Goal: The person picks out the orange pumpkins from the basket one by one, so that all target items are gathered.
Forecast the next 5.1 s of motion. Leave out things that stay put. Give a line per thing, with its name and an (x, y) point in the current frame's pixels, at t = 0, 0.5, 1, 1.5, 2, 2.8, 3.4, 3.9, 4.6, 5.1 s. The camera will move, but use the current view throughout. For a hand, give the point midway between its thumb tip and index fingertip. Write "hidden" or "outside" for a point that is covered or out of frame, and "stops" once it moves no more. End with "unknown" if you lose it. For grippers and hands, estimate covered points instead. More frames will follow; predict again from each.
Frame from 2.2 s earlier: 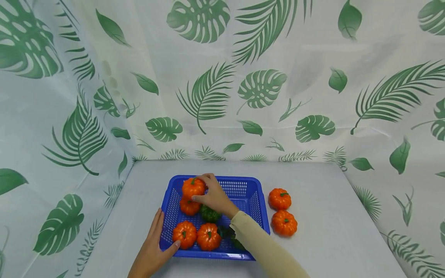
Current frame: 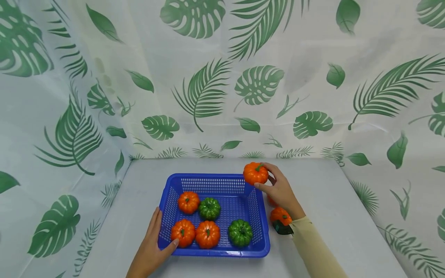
orange pumpkin: (255, 175) (272, 174) (289, 180) (301, 186) (304, 192) (300, 197) stops
right hand: (264, 172) (282, 172) (299, 176) (311, 182) (314, 189) (310, 195) (309, 194) (326, 185) (318, 174) (282, 175)

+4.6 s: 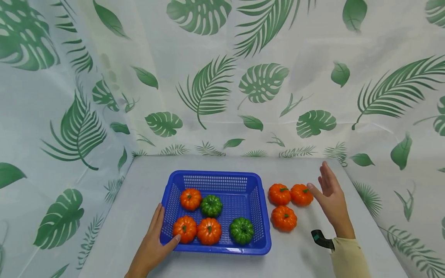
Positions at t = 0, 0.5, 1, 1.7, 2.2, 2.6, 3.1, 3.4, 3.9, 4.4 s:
right hand: (321, 173) (285, 173) (250, 181) (224, 201) (219, 214) (219, 220) (216, 224) stops

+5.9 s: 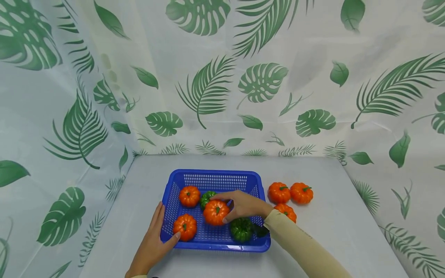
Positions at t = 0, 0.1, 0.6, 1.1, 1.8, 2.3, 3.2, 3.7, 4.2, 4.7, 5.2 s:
orange pumpkin: (216, 213) (217, 212) (225, 207) (236, 203) (249, 197) (254, 196) (269, 192) (279, 193) (287, 196) (294, 199) (302, 202)
right hand: (224, 210) (225, 209) (232, 204) (243, 199) (256, 194) (262, 192) (278, 189) (288, 189) (295, 191) (302, 194) (311, 197)

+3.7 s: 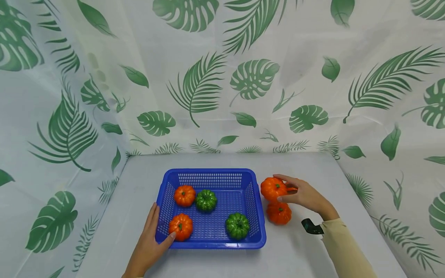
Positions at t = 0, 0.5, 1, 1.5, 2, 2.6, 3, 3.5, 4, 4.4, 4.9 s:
orange pumpkin: (274, 190) (282, 192) (288, 195) (296, 198) (304, 202) (306, 208) (305, 211) stops
right hand: (283, 186) (290, 188) (296, 190) (305, 193) (313, 198) (315, 204) (313, 207) (312, 206) (312, 206) (317, 199) (315, 189)

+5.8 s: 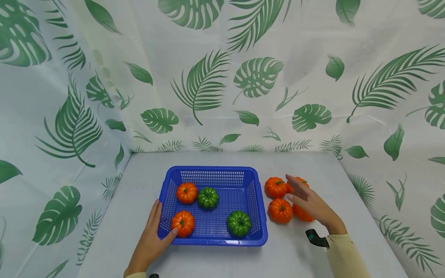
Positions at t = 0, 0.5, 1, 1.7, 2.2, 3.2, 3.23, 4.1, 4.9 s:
right hand: (292, 184) (279, 179) (262, 174) (236, 177) (221, 185) (206, 201) (205, 201) (196, 210) (191, 220)

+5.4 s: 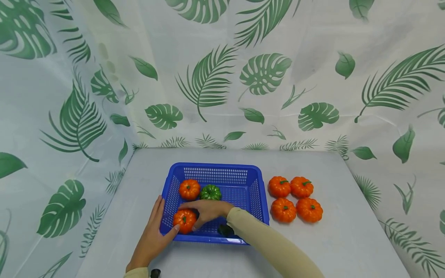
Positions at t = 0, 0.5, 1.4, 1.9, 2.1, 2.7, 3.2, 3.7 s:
orange pumpkin: (184, 221) (184, 222) (185, 221) (186, 219) (187, 218) (193, 209) (202, 203) (211, 199)
right hand: (193, 219) (191, 219) (192, 218) (193, 217) (194, 215) (200, 206) (210, 200) (219, 196)

